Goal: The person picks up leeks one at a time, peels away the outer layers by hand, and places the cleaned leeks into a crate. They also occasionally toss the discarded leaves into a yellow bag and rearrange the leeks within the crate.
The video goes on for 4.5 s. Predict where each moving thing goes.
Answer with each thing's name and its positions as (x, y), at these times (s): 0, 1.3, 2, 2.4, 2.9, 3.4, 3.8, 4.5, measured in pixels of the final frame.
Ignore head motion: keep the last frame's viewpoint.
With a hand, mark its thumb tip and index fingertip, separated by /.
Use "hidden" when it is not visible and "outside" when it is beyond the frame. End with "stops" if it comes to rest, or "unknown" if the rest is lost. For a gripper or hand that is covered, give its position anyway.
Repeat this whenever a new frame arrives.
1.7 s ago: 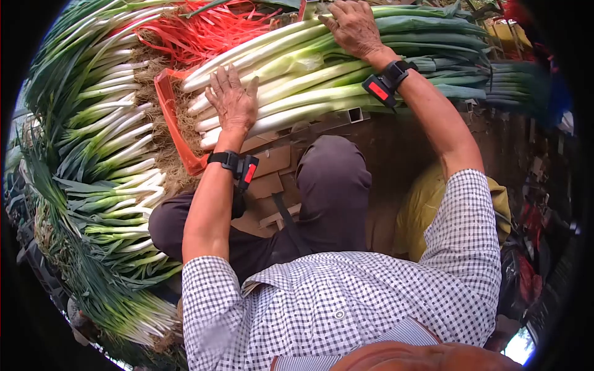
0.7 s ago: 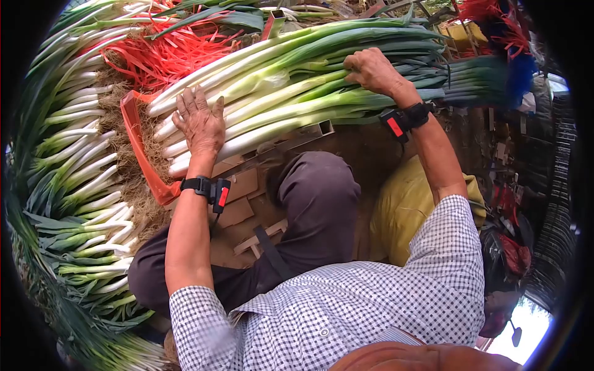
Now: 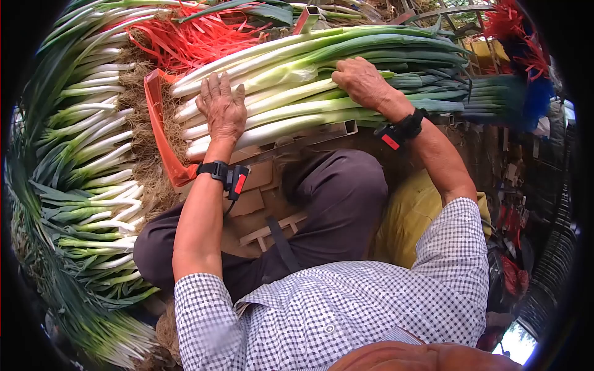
long leek with white stalk: hidden hidden hidden hidden hidden (165, 309) (165, 309) (157, 299)
thin leek leaf strip: hidden (333, 39) (490, 233) (470, 224) (470, 229) hidden hidden hidden
left hand: (241, 88)/(222, 75) (264, 106)/(254, 103) (249, 92)/(243, 80) (72, 135)/(70, 118) (160, 248)/(157, 241) (198, 299)/(198, 298) (224, 289)/(225, 288) (202, 261)/(207, 264)
right hand: (343, 83)/(341, 82) (346, 37)/(342, 36) (502, 257)/(504, 254) (466, 228)/(470, 224) (458, 240)/(460, 237) (437, 190)/(432, 189) (458, 211)/(459, 213) (483, 151)/(484, 133)

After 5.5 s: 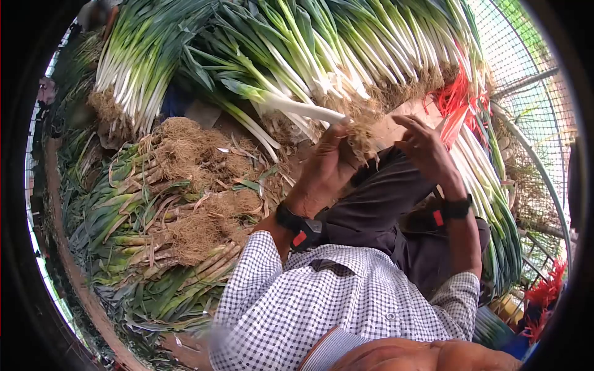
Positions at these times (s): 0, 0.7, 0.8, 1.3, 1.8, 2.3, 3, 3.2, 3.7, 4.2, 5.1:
long leek with white stalk: (274, 100) (330, 45) (365, 53) (391, 21) (442, 53) (443, 40) (428, 2) (454, 15) (559, 156) (541, 264) (510, 206)
peeled outer leek layer with leaves: hidden hidden hidden hidden hidden hidden (163, 10) (144, 54) (161, 67) (315, 46) (326, 103)
left hand: (339, 122)/(353, 119) (330, 107)/(288, 72) (349, 87)/(307, 47) (409, 58)/(399, 43) (416, 69)/(410, 62) (397, 53)/(396, 51) (145, 33)/(142, 23) (133, 74)/(129, 62) (163, 91)/(153, 88) (307, 69)/(299, 65) (328, 129)/(319, 126)
right hand: (404, 145)/(396, 120) outside unknown

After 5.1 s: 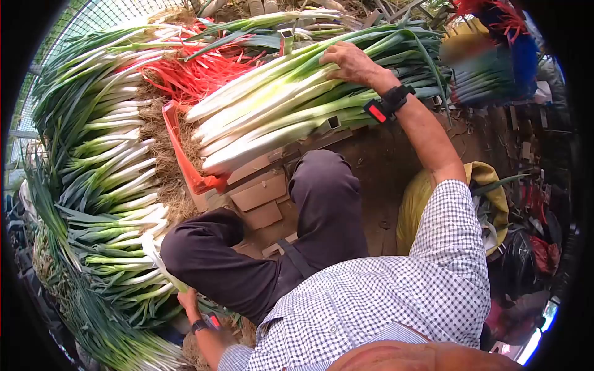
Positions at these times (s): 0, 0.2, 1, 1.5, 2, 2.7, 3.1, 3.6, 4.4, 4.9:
long leek with white stalk: (311, 63) (316, 70) (390, 94) (390, 94) (390, 94) (390, 94) (390, 94) (390, 94) (390, 94) (308, 85)
peeled outer leek layer with leaves: (169, 274) (155, 260) (345, 255) (449, 284) (473, 231) (465, 188) (488, 184) (488, 202) hidden hidden
left hand: (190, 281)/(188, 283) (186, 272)/(181, 270) (268, 199)/(283, 145) (445, 201)/(472, 190) (355, 171)/(369, 145) (249, 195)/(240, 179) (243, 218)/(237, 202) (263, 219)/(258, 202) (211, 192)/(209, 179) (263, 130)/(252, 115)
right hand: (329, 76)/(325, 63) (322, 79)/(327, 76) (325, 235)/(334, 195) (443, 303)/(439, 304) (469, 237)/(470, 239) (465, 178)/(467, 176) (484, 187)/(488, 189) (472, 193)/(474, 190) (471, 126)/(471, 120) (337, 74)/(335, 63)

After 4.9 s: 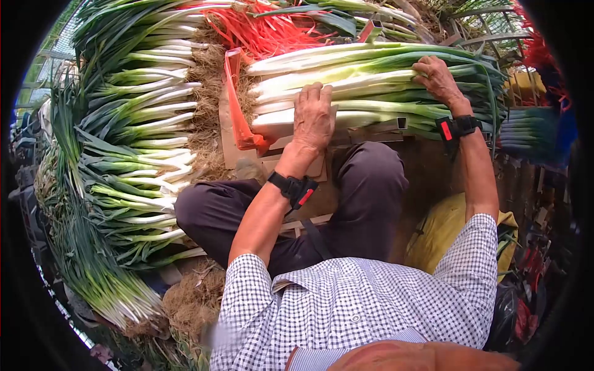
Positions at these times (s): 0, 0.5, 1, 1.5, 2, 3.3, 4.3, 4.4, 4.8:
pair of leeks with roots: hidden hidden hidden hidden (173, 244) (181, 255) (143, 318) (146, 320) (161, 330)
left hand: (332, 106)/(327, 88) (318, 90)/(313, 80) (349, 79)/(339, 54) (352, 83)/(335, 57) (354, 84)/(335, 57) (213, 243)/(216, 249) (156, 320)/(156, 315) (159, 320)/(160, 317) (175, 332)/(175, 325)
right hand: (413, 79)/(414, 69) (412, 80)/(415, 76) (421, 83)/(421, 85) (485, 97)/(482, 96) (405, 66)/(405, 46) (300, 78)/(296, 69) (166, 194)/(157, 186) (154, 232)/(147, 226) (163, 265)/(157, 260)

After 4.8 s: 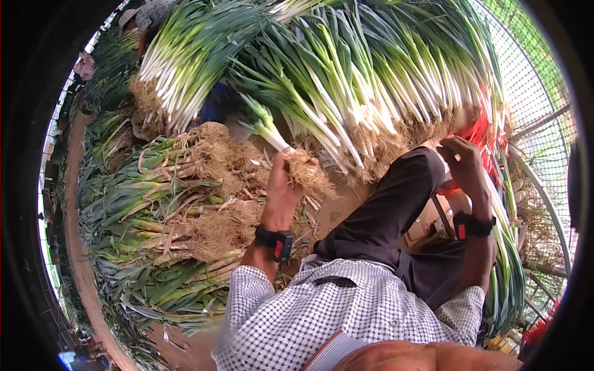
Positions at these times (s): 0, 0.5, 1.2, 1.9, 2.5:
pair of leeks with roots: (267, 128) (328, 166) (384, 108) (397, 122) (399, 113)
left hand: (279, 151)/(296, 152) (379, 194)/(397, 189) (379, 127)/(386, 118) (375, 109)/(387, 103) (395, 102)/(403, 98)
right hand: (442, 150)/(442, 145) (340, 156)/(328, 143) (385, 84)/(383, 90) (432, 71)/(413, 78) (420, 70)/(403, 76)

